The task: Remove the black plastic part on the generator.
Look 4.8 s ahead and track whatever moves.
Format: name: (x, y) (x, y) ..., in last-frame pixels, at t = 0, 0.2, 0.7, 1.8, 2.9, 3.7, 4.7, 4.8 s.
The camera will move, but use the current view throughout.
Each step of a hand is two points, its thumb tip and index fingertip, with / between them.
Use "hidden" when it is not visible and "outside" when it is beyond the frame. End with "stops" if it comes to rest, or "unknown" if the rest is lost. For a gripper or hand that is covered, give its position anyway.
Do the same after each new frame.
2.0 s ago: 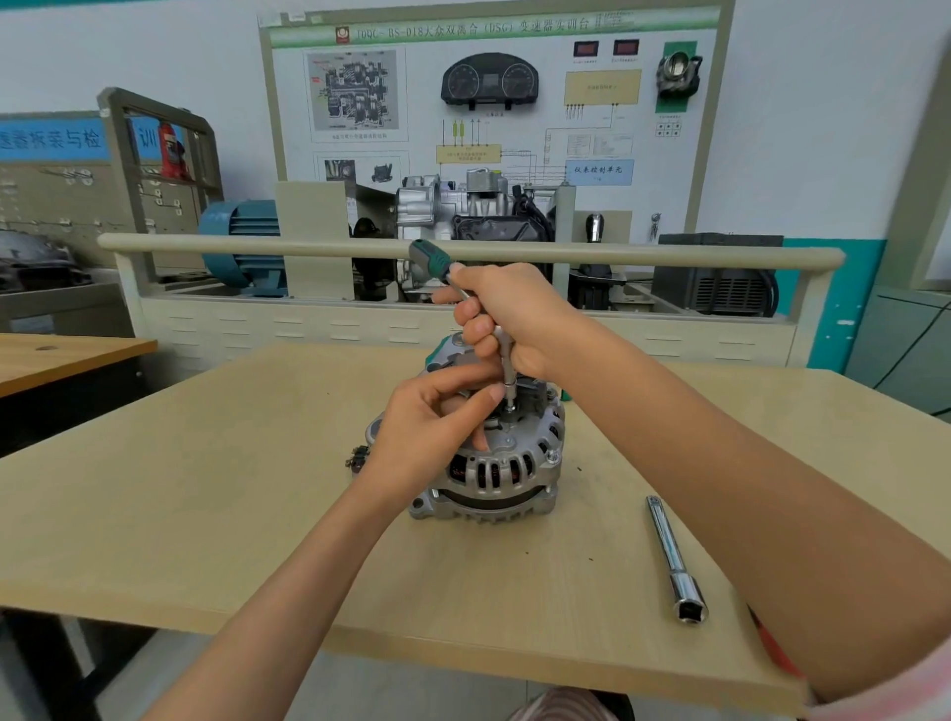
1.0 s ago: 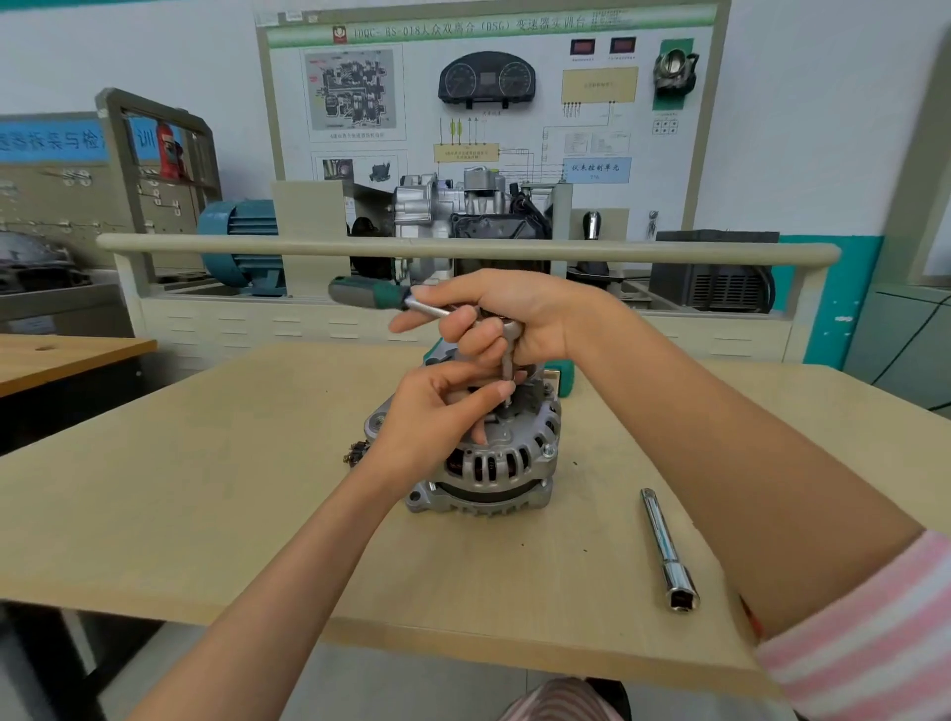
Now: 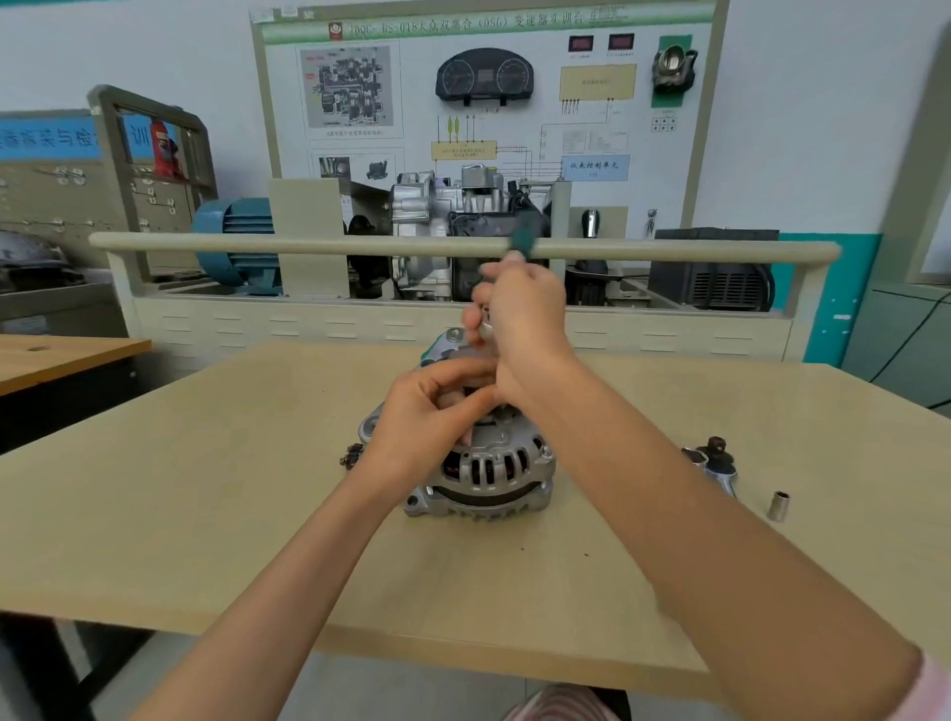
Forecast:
green-handled ratchet wrench: (513, 263) (429, 288) (428, 293) (453, 281) (545, 271) (382, 336) (537, 266) (471, 265)
left hand: (498, 388)/(512, 372) (505, 387)/(517, 375) (506, 389)/(518, 375) (511, 389)/(518, 371) (501, 395)/(518, 375) (510, 393)/(509, 381) (466, 412)/(490, 439) (482, 403)/(500, 418)
right hand: (506, 256)/(478, 270) (429, 278)/(412, 308) (429, 279)/(414, 312) (450, 272)/(431, 298) (539, 257)/(502, 276) (384, 322)/(376, 366) (508, 259)/(468, 274) (465, 253)/(429, 276)

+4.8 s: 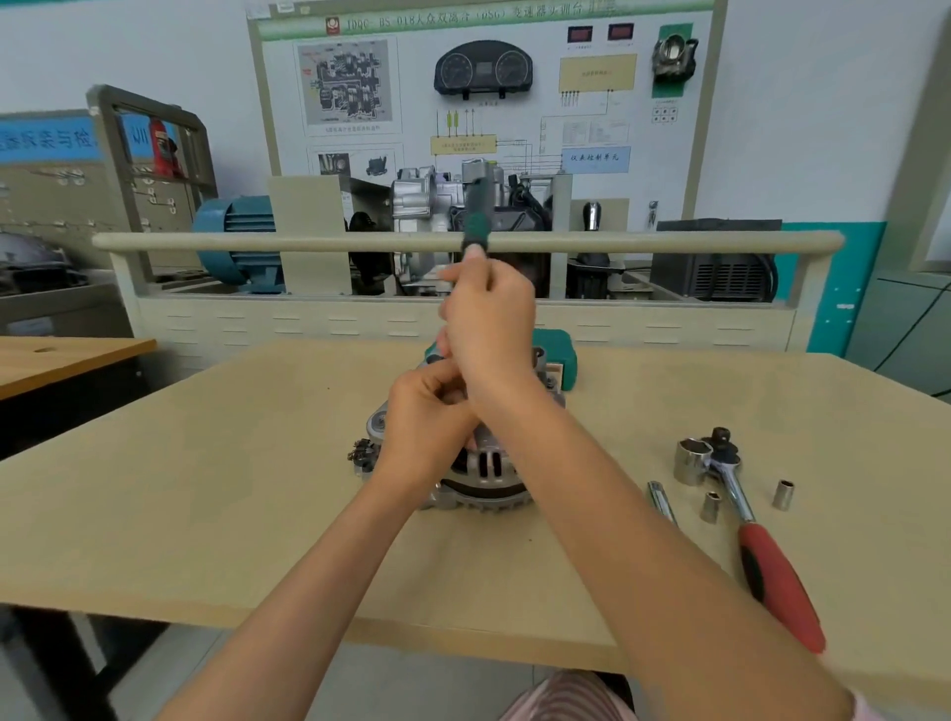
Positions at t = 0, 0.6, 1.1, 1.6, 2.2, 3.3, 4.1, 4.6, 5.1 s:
green-handled ratchet wrench: (475, 260) (584, 282) (619, 260) (567, 334) (574, 350) (563, 358) (566, 361) (568, 372) (570, 372)
left hand: (488, 397)/(506, 412) (493, 400)/(508, 419) (516, 392)/(516, 373) (518, 390)/(507, 382) (515, 392)/(493, 395) (498, 390)/(491, 393) (487, 392)/(491, 389) (506, 383)/(498, 386) (513, 389)/(501, 396)
right hand: (470, 249)/(434, 272) (573, 268)/(526, 283) (627, 246)/(588, 273) (563, 321)/(544, 354) (532, 342)/(552, 367) (532, 358)/(547, 383) (540, 359)/(549, 383) (539, 372)/(555, 400) (538, 377)/(547, 392)

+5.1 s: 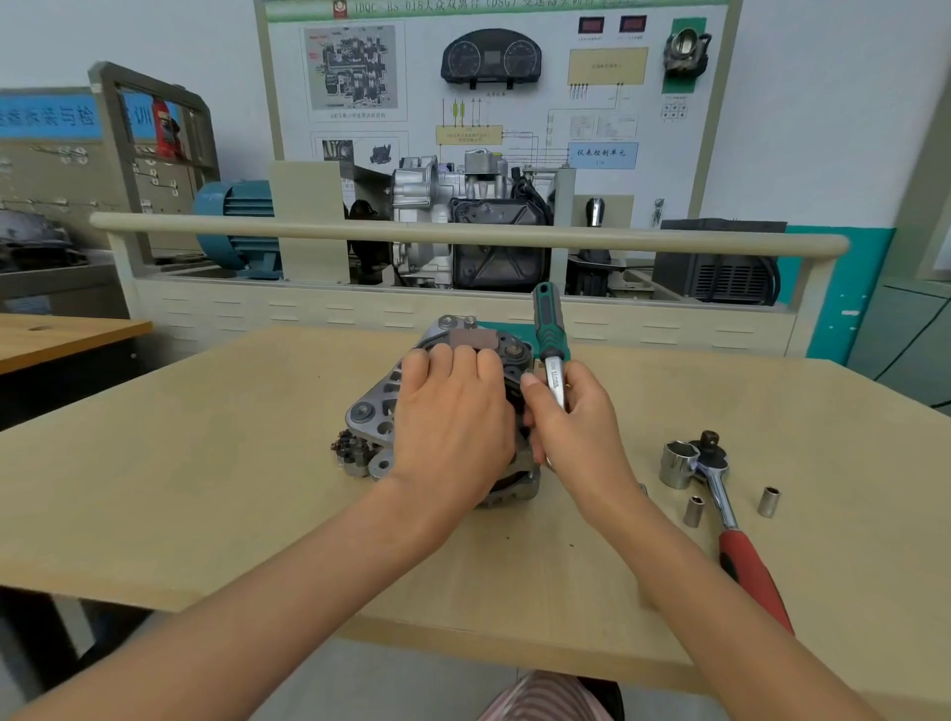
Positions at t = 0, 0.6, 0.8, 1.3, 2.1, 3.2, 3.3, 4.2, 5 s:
small metal screw: hidden hidden hidden (490, 386) (490, 390) (491, 386) (491, 387) (489, 390) (383, 383)
right hand: (523, 373)/(530, 389) (517, 376)/(528, 391) (519, 378)/(527, 387) (513, 352)/(524, 386) (513, 359)/(524, 392) (526, 362)/(534, 399) stops

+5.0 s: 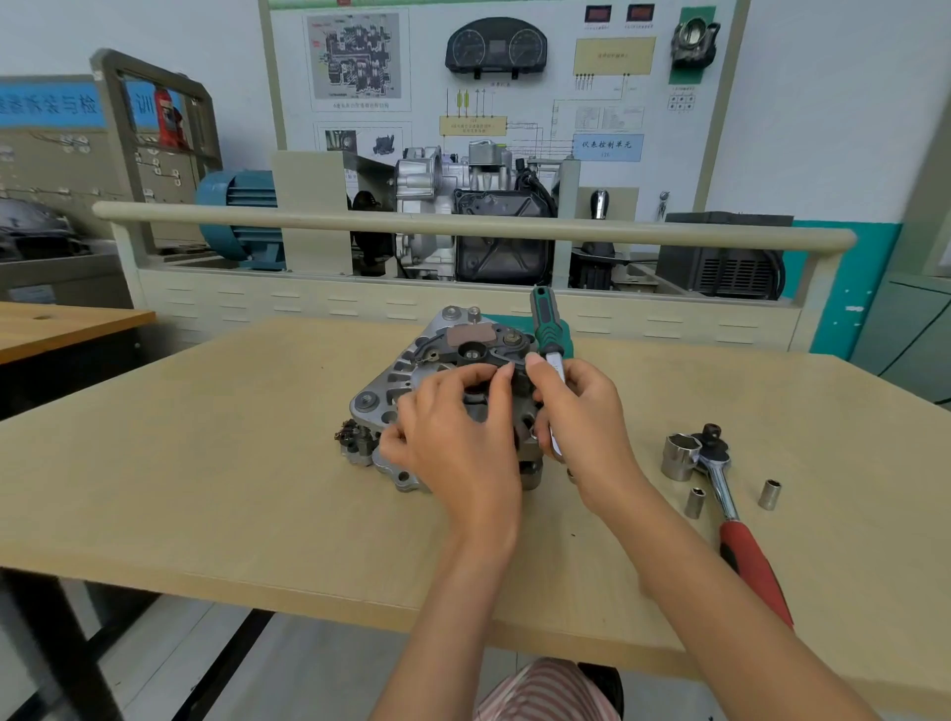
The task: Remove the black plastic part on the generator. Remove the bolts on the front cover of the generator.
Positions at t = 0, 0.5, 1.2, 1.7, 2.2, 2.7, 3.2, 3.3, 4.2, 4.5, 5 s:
green-handled ratchet wrench: (554, 363) (553, 364) (547, 363) (548, 317) (524, 313) (525, 321) (524, 323) (527, 322) (607, 339) (611, 369) (652, 422)
black plastic regulator / brush holder: (490, 348) (490, 348) (479, 354) (472, 312) (325, 307) (306, 430) (320, 432) stops
small metal screw: (388, 372) (328, 368) (340, 434) (316, 449) (316, 449) hidden hidden hidden hidden hidden hidden
small metal socket: hidden hidden hidden hidden hidden hidden hidden hidden (555, 396) (592, 406) hidden
left hand: (506, 358)/(495, 369) (325, 344)/(331, 355) (341, 419)/(337, 434) (417, 277)/(417, 255) (333, 309)/(296, 291) (316, 410)/(271, 426) (308, 423)/(292, 409) (309, 419)/(290, 404) (578, 393)/(563, 389) (607, 403)/(594, 418) (600, 361)/(611, 400)
right hand: (531, 353)/(537, 389) (530, 350)/(542, 392) (515, 355)/(525, 387) (521, 312)/(524, 337) (515, 303)/(496, 327) (518, 314)/(498, 333) (516, 317)/(496, 335) (526, 314)/(500, 334) (601, 310)/(612, 324) (591, 345)/(574, 356) (588, 325)/(601, 369)

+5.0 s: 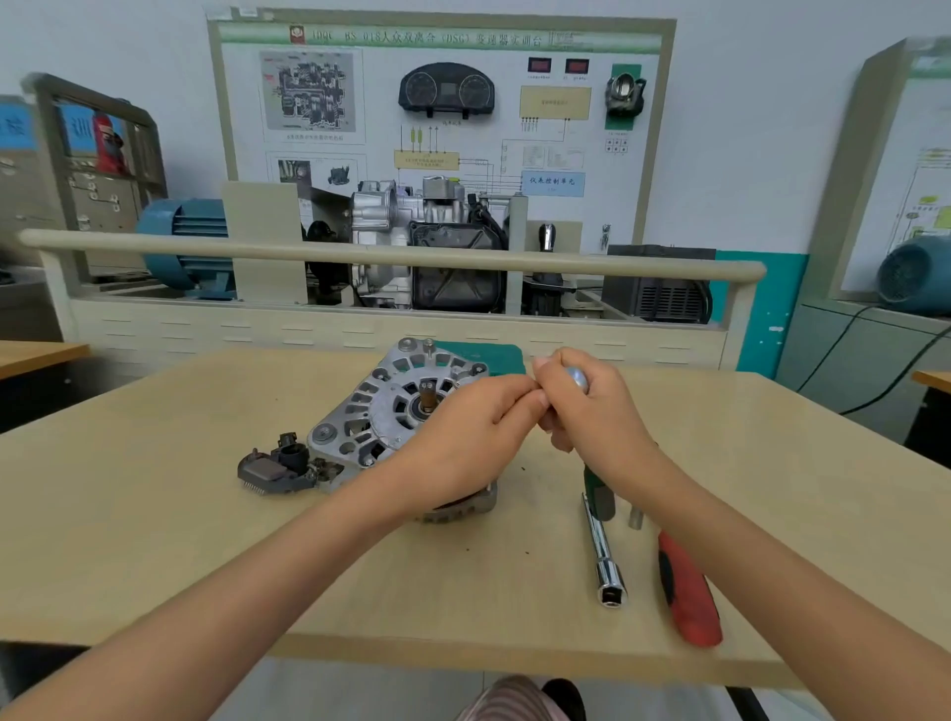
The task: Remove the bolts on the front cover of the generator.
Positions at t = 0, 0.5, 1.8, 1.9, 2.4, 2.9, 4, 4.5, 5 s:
green-handled ratchet wrench: (590, 443) (660, 465) (736, 520) (736, 520) (736, 522) (714, 512) (602, 442) (608, 435) (599, 394)
small metal socket: (636, 512) (636, 512) (636, 512) (636, 512) (638, 513) (607, 445) (476, 399) (487, 395) hidden
left hand: (542, 389)/(552, 425) (555, 445)/(578, 439) (610, 488)/(627, 481) (622, 497)/(628, 484) (637, 515)/(650, 492) (619, 460)/(613, 448) (492, 401)/(476, 421) (510, 397)/(485, 416) (488, 406)/(506, 422)
right hand: (532, 356)/(543, 396) (632, 357)/(638, 384) (686, 423)/(704, 431) (686, 424)/(704, 432) (685, 428)/(701, 435) (641, 414)/(658, 420) (508, 361)/(528, 371) (512, 360)/(532, 369) (482, 400)/(508, 386)

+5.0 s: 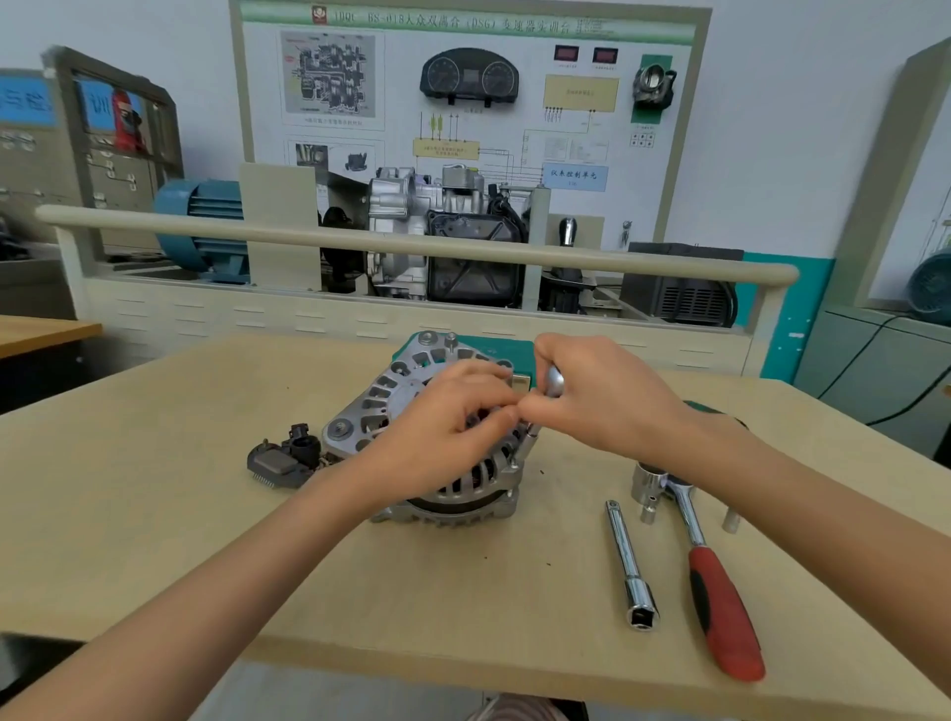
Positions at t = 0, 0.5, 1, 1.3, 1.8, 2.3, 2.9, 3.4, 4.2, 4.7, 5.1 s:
green-handled ratchet wrench: (639, 401) (598, 359) (667, 438) (656, 415) (617, 362) (624, 379) (625, 386) (621, 395) (583, 361) (491, 339) (478, 346)
silver generator (alternator): (437, 431) (437, 429) (456, 430) (451, 429) (438, 429) (455, 427) (477, 424) (450, 426) (444, 426) stops
left hand: (515, 408)/(534, 426) (519, 434)/(519, 452) (538, 446)/(531, 460) (544, 453)/(537, 458) (543, 452)/(534, 454) (557, 458)/(541, 467) (562, 448)/(543, 449) (530, 456)/(535, 461) (528, 461)/(510, 476) (526, 459)/(537, 450) (529, 462)/(542, 442)
right hand: (509, 401)/(539, 387) (484, 391)/(509, 398) (548, 371)/(558, 382) (531, 377)/(547, 398) (489, 378)/(517, 389) (521, 389)/(545, 412) (528, 382)/(545, 406) (538, 369)/(589, 331) (592, 325)/(554, 338) (466, 304)/(474, 342) (452, 313)/(463, 355)

